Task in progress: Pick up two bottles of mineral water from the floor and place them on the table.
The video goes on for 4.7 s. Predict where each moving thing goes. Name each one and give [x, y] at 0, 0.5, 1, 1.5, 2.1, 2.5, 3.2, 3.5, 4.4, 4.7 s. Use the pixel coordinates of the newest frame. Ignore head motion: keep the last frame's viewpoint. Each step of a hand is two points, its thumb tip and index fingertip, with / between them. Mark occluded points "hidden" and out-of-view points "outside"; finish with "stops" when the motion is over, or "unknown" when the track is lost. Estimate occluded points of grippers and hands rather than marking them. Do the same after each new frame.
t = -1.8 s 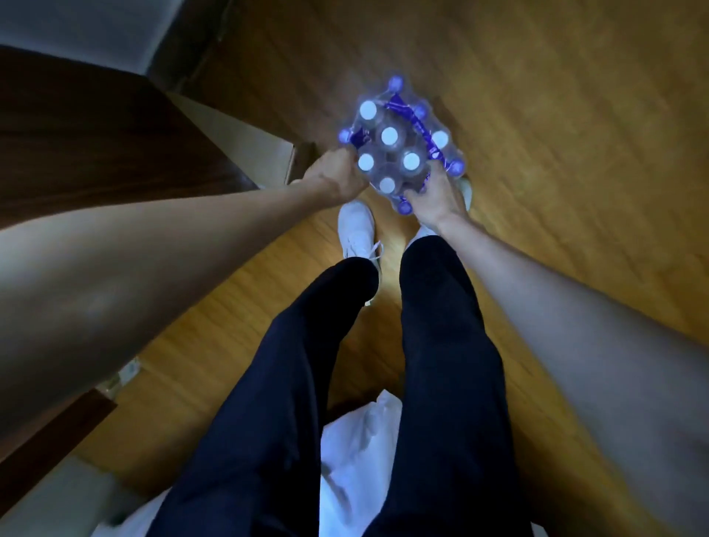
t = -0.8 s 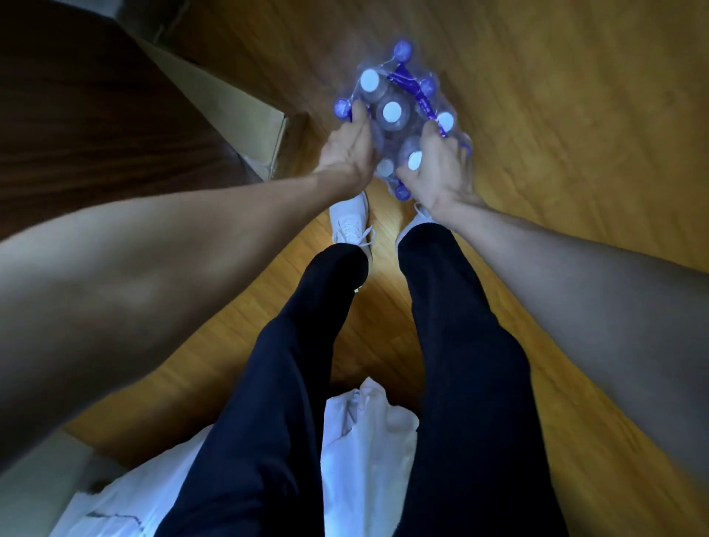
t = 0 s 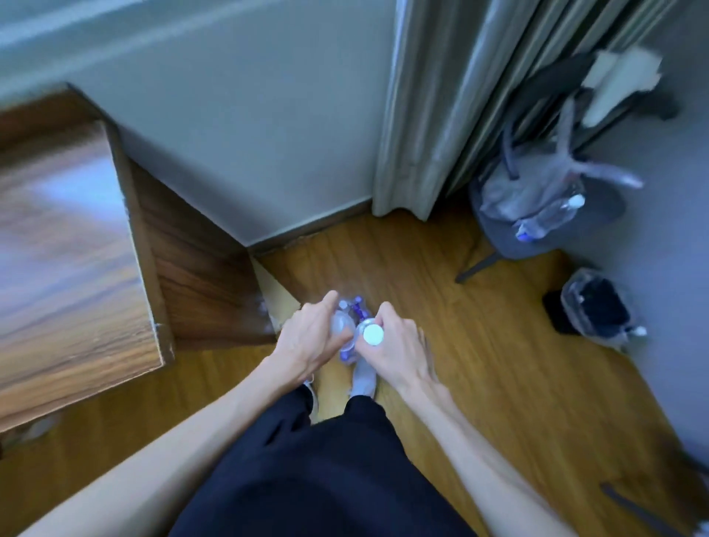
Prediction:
water bottle with white cap: [341, 326] [213, 348] outside outside outside outside outside outside outside outside
water bottle with white cap: [370, 334] [270, 328] outside outside outside outside outside outside outside outside
left hand: [350, 327]/[337, 310] [211, 336]/[170, 339] outside outside outside outside outside outside outside outside
right hand: [361, 333]/[379, 329] [221, 347]/[253, 322] outside outside outside outside outside outside outside outside

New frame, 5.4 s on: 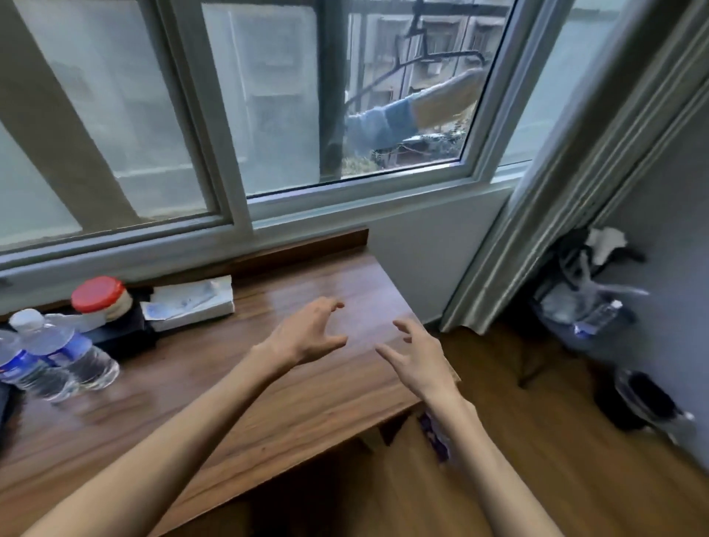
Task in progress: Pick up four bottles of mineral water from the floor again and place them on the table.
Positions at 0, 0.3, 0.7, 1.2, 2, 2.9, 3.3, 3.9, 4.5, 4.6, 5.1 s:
water bottle with white cap: hidden hidden hidden [457, 413] [457, 413] [454, 415] [474, 394] [535, 336] [506, 334] [494, 340] [346, 388]
water bottle with white cap: hidden hidden hidden [455, 432] [455, 432] [475, 416] [486, 408] [551, 342] [517, 308] [503, 313] [358, 348]
left hand: [348, 335]/[343, 300] [417, 343]/[412, 313] [481, 340]/[476, 318] [500, 348]/[490, 332] [481, 397]/[473, 395] [461, 415]/[453, 406] [481, 396]/[472, 388] [545, 336]/[533, 330] [507, 321]/[496, 326] [493, 321]/[481, 335] [348, 358]/[326, 379]
right hand: [376, 344]/[395, 317] [445, 361]/[463, 339] [503, 357]/[516, 346] [524, 367]/[534, 361] [476, 415]/[479, 415] [455, 428]/[461, 427] [482, 404]/[489, 406] [545, 339]/[550, 339] [511, 317]/[516, 303] [492, 316]/[499, 299] [346, 347]/[359, 328]

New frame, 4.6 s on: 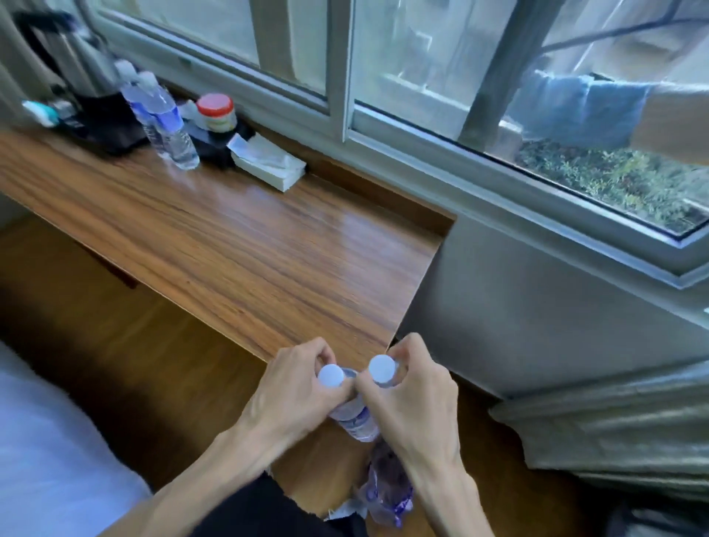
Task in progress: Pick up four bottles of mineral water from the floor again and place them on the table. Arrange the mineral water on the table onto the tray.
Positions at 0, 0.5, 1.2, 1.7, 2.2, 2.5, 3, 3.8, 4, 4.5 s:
water bottle with white cap: [345, 399] [110, 229] outside [1, 15] [14, 13] [17, 14] [25, 15] [19, 32] outside [14, 3]
water bottle with white cap: [376, 385] [144, 211] [11, 56] [8, 16] [29, 22] [32, 19] [35, 16] [63, 63] [12, 16] outside
left hand: [358, 379]/[333, 375] [182, 239]/[161, 239] [80, 106]/[65, 103] [81, 75]/[74, 70] [99, 78]/[96, 75] [106, 84]/[102, 80] [105, 107]/[111, 83] [107, 135]/[107, 113] [69, 100]/[73, 88] [102, 96]/[95, 84]
right hand: [359, 372]/[390, 368] [194, 233]/[224, 233] [81, 113]/[109, 117] [85, 81]/[104, 87] [113, 85]/[126, 91] [119, 89]/[131, 93] [114, 104]/[140, 98] [122, 157]/[142, 139] [86, 122]/[112, 112] [95, 85]/[120, 89]

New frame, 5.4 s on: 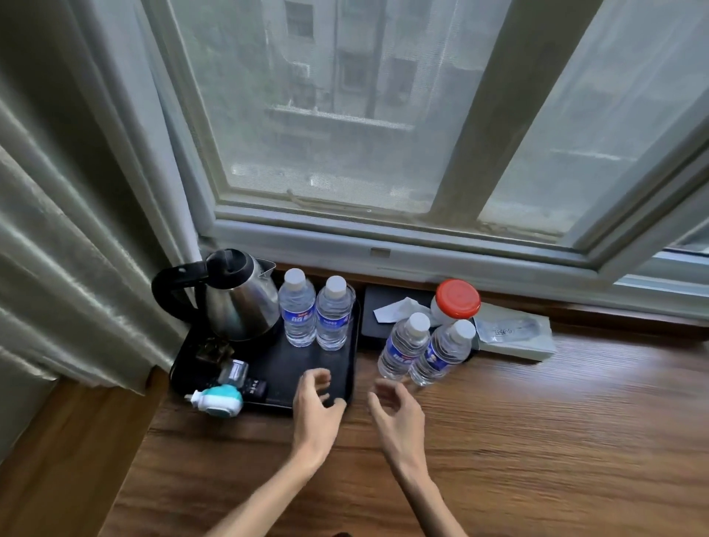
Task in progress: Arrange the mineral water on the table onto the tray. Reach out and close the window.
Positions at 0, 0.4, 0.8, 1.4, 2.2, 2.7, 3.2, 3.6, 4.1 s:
water bottle with white cap: [403, 347] [406, 344] [389, 372] [291, 350] stops
water bottle with white cap: [442, 353] [442, 352] [431, 374] [333, 349] [326, 349] stops
left hand: [338, 404]/[329, 376] [426, 374]/[403, 336] [406, 394]/[391, 363] [312, 375]/[294, 346] [301, 377]/[256, 336] [388, 296]/[362, 225] [614, 120]/outside outside outside
right hand: [369, 397]/[373, 385] [417, 374]/[460, 346] [415, 389]/[439, 359] [311, 370]/[338, 340] [317, 374]/[361, 332] [482, 293]/[505, 245] outside outside outside

